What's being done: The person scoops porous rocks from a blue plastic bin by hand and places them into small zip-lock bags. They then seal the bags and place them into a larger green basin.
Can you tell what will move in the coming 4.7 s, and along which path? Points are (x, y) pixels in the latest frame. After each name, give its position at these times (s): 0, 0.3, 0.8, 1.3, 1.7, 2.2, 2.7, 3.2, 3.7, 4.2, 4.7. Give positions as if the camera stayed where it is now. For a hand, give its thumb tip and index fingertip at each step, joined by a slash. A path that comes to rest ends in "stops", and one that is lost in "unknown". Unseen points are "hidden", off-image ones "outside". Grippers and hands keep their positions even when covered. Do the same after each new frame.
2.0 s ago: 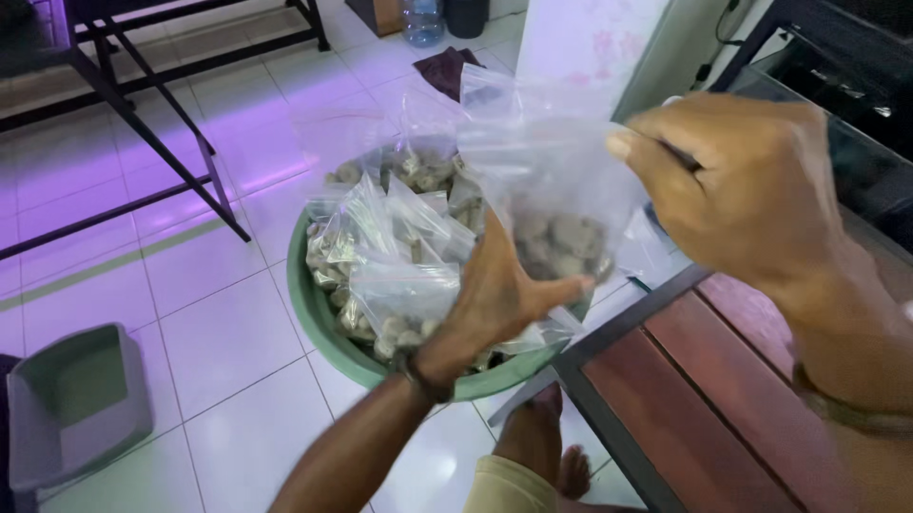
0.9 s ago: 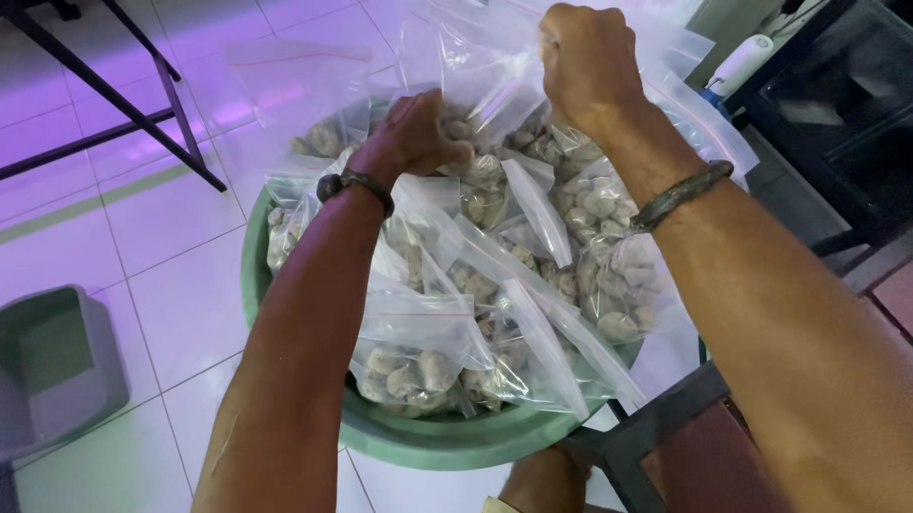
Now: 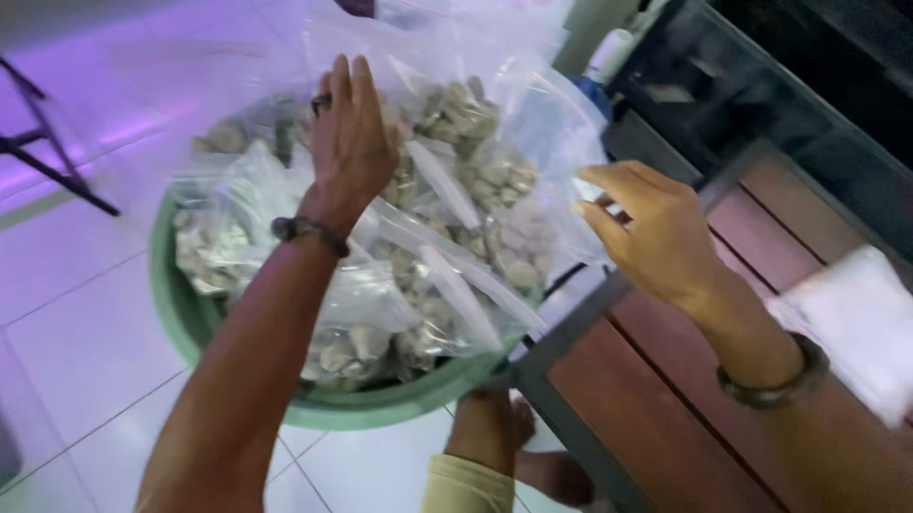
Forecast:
clear zip-lock bag: hidden outside outside outside outside outside outside (904, 453) outside outside outside
left hand: (404, 125)/(364, 60) (669, 341)/(671, 299) outside outside outside outside outside outside outside outside outside
right hand: (582, 204)/(581, 173) (882, 380)/(882, 369) outside outside outside outside outside outside outside outside unknown

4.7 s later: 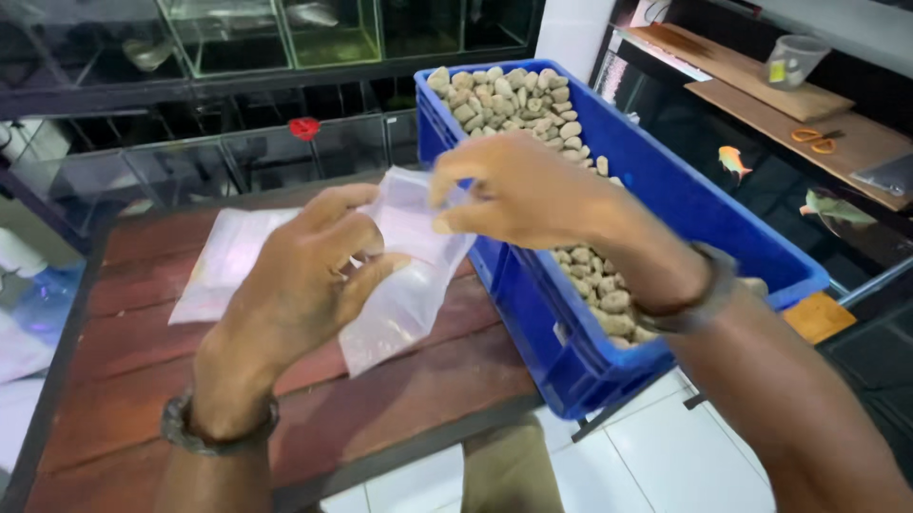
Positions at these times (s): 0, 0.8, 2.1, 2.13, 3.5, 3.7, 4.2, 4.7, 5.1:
clear zip-lock bag: (407, 274) (460, 212) (475, 240) (477, 242) (493, 271) (491, 266) (488, 245) stops
handful of porous rocks: hidden hidden hidden hidden (502, 192) (490, 200) (466, 259) (471, 258) (465, 264)
left hand: (404, 265)/(368, 263) (448, 207)/(419, 208) (461, 236)/(428, 238) (462, 237)/(430, 239) (494, 245)/(474, 235) (489, 236)/(475, 229) (479, 234)/(446, 239) stops
right hand: (442, 216)/(441, 210) (471, 195)/(470, 162) (520, 255)/(508, 249) (523, 258)/(510, 252) (478, 199)/(484, 213) (478, 178)/(465, 198) (533, 272)/(507, 249) (530, 277)/(515, 275) (536, 276)/(524, 276)

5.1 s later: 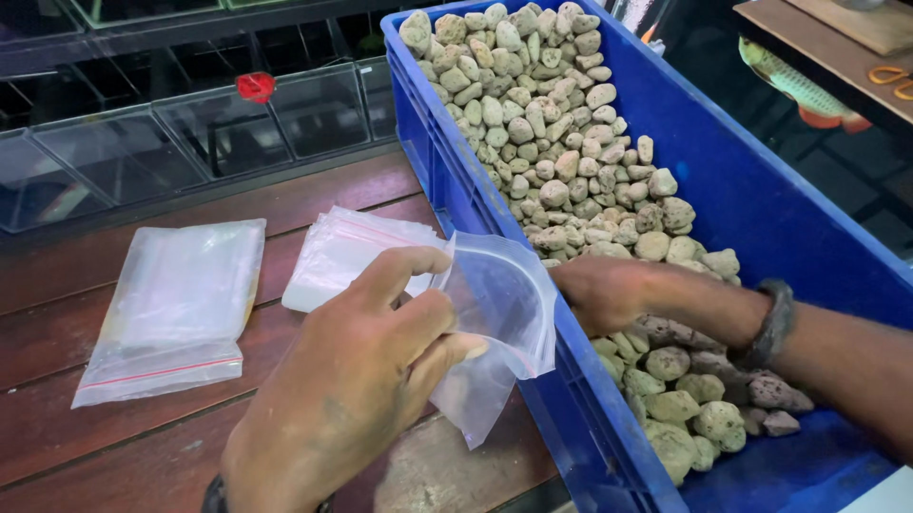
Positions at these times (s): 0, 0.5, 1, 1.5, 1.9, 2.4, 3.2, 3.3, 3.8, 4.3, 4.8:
clear zip-lock bag: (492, 331) (491, 333) (479, 356) (478, 332) (487, 332) (483, 333) (483, 336) (481, 336) (466, 347) (436, 362) (277, 419)
handful of porous rocks: hidden (598, 211) (480, 279) hidden hidden hidden hidden hidden hidden hidden hidden
handful of porous rocks: hidden hidden hidden hidden hidden hidden (598, 235) (602, 207) (455, 377) hidden hidden
left hand: (475, 342)/(421, 349) (480, 336)/(441, 330) (462, 325)/(452, 304) (461, 336)/(424, 336) (472, 341)/(427, 345) (469, 342)/(425, 349) (467, 345)/(432, 346) (467, 344)/(435, 341) (453, 336)/(428, 339) (426, 263)/(417, 260) (139, 394)/(155, 392)
right hand: (556, 322)/(538, 313) (577, 245)/(551, 228) (459, 285)/(461, 261) (555, 236)/(542, 234) (545, 312)/(524, 284) (565, 306)/(548, 310) (602, 263)/(577, 250) (601, 253)/(563, 223) (475, 319)/(457, 301) (489, 352)/(510, 358) (370, 355)/(373, 352)

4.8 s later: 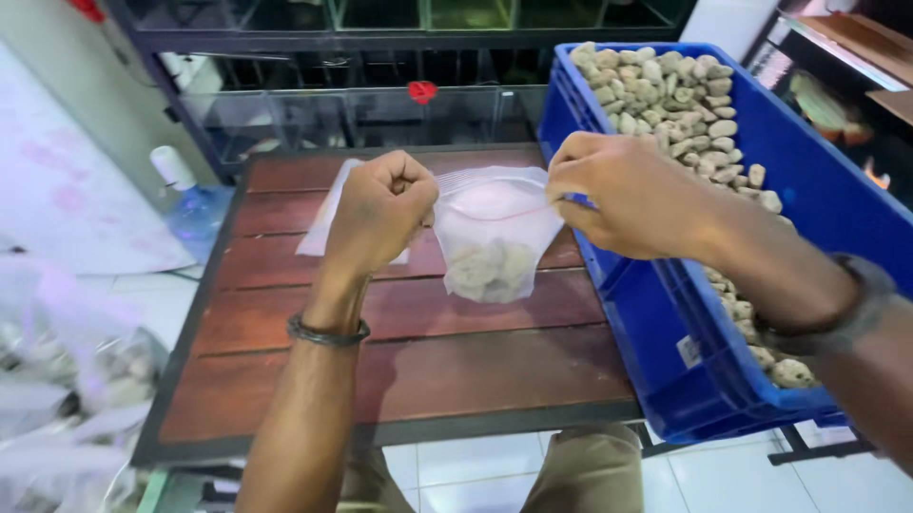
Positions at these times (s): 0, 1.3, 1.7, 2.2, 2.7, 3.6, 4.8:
clear zip-lock bag: (492, 235) (455, 272) (438, 274) (442, 273) (440, 274) (443, 269) (49, 331)
left hand: (428, 196)/(432, 200) (419, 236)/(419, 236) (412, 229)/(408, 218) (422, 223)/(422, 209) (413, 221)/(423, 213) (410, 222)/(405, 230) (45, 409)/outside
right hand: (559, 208)/(562, 208) (490, 231)/(487, 227) (464, 222)/(462, 229) (454, 221)/(454, 222) (446, 218)/(439, 220) (506, 199)/(512, 200) outside

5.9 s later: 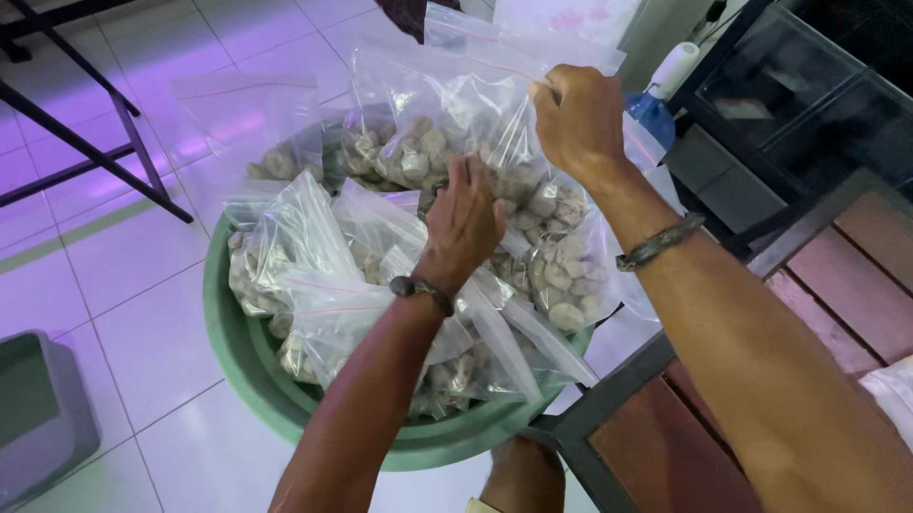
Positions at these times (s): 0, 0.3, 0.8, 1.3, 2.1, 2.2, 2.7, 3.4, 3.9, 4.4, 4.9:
clear zip-lock bag: (492, 135) (499, 145) stops
left hand: (505, 205)/(472, 157) (491, 211)/(471, 172) outside outside outside outside outside outside outside outside outside
right hand: (533, 87)/(564, 115) (539, 132)/(563, 95) outside outside outside outside outside outside outside outside outside

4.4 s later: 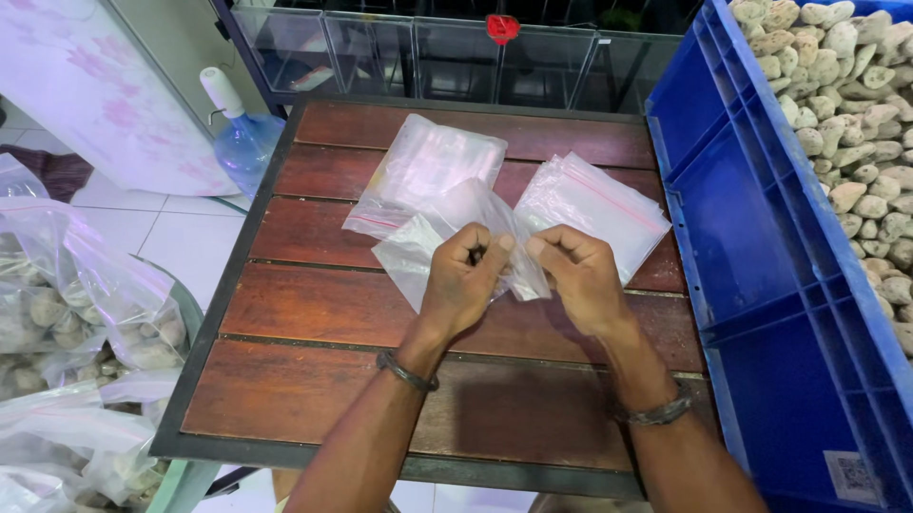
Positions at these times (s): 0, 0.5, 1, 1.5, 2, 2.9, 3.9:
clear zip-lock bag: (449, 239) (437, 243) (469, 223) (567, 303) (701, 417) (822, 356) (800, 334)
left hand: (510, 241)/(505, 261) (519, 248)/(505, 242) (503, 250)/(495, 219) (516, 328)/(535, 320) (723, 448)/(668, 411) (820, 327)/(773, 309) (769, 232)/(735, 246)
right hand: (529, 246)/(521, 248) (524, 257)/(519, 243) (561, 239)/(559, 234) (605, 337)/(611, 290) (852, 384)/(821, 387) (809, 347)/(827, 291) (803, 354)/(789, 315)

